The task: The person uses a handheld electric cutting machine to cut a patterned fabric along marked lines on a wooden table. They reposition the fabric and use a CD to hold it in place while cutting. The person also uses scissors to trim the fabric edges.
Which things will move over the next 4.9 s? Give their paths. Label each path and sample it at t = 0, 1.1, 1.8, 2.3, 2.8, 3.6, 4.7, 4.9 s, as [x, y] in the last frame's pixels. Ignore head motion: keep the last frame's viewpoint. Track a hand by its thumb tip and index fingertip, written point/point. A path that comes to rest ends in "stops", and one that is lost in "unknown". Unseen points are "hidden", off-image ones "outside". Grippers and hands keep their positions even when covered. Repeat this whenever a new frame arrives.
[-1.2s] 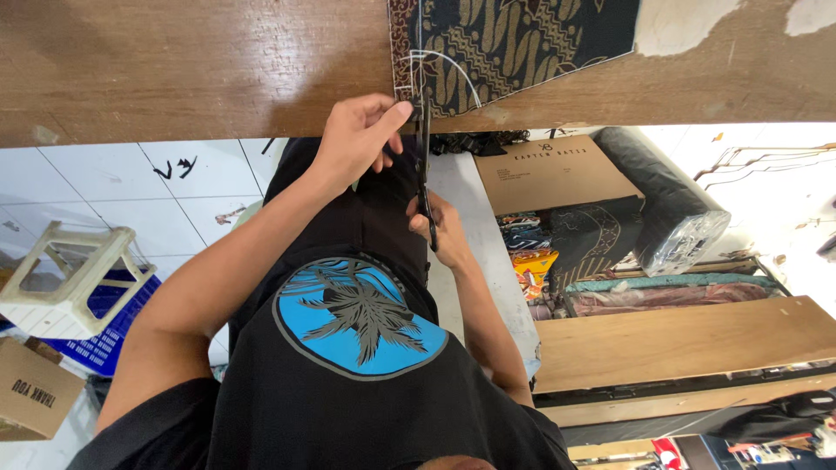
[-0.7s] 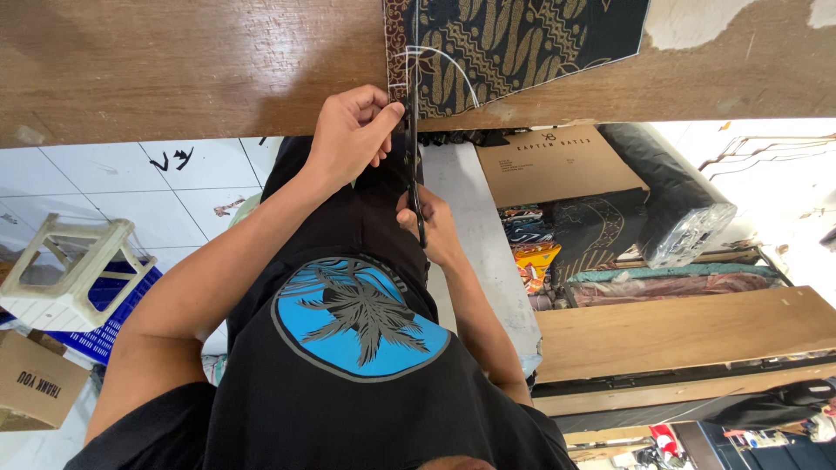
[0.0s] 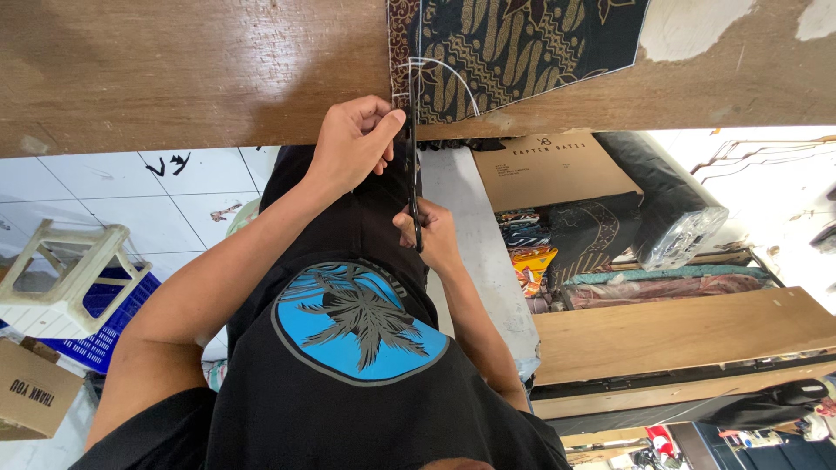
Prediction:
black tailor scissors: [414, 176] [454, 174] [485, 111] [454, 196] [469, 184] [449, 189] [460, 169] [463, 156]
left hand: [399, 115]/[398, 130] [394, 115]/[396, 129] [390, 119]/[391, 137] [291, 207]/[279, 204] [345, 127]/[345, 110] [340, 121]/[329, 69] [331, 114]/[298, 43] [338, 111]/[310, 43]
right hand: [394, 214]/[402, 222] [463, 225]/[476, 219] [506, 166]/[548, 142] [462, 249]/[477, 239] [469, 248]/[482, 232] [436, 233]/[448, 227] [452, 222]/[465, 222] [459, 212]/[471, 209]

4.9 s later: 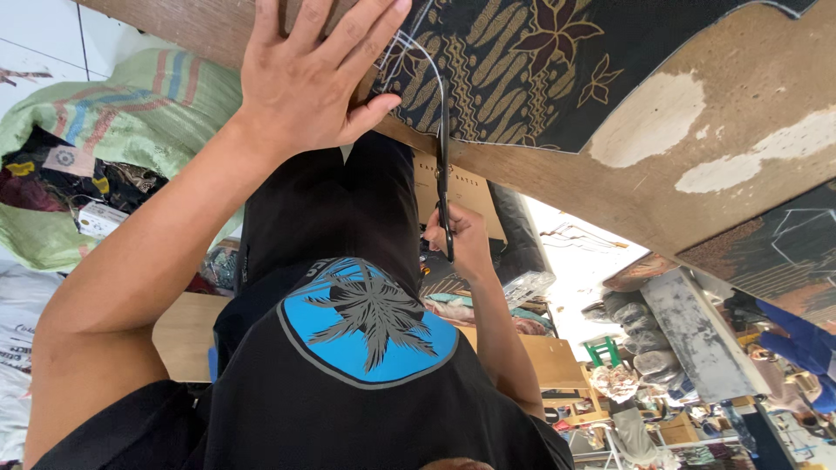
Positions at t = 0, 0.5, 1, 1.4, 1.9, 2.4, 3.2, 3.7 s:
black tailor scissors: [444, 180] [459, 176] [474, 156] [485, 147] [493, 138] [497, 132] [500, 124] [510, 203]
small curved batik fabric offcut: hidden hidden [408, 106] [408, 106] [408, 106] [408, 106] [408, 106] [384, 90]
left hand: [381, 101]/[382, 15] [373, 103]/[382, 14] [371, 107]/[380, 17] [367, 107]/[379, 21] [365, 109]/[377, 19] [369, 110]/[382, 24] [373, 113]/[384, 16] [363, 118]/[381, 76]
right hand: [424, 231]/[433, 230] [446, 230]/[457, 230] [467, 219]/[480, 214] [485, 213]/[500, 204] [498, 206]/[512, 195] [511, 201]/[527, 193] [512, 192]/[529, 187] [513, 225]/[508, 235]

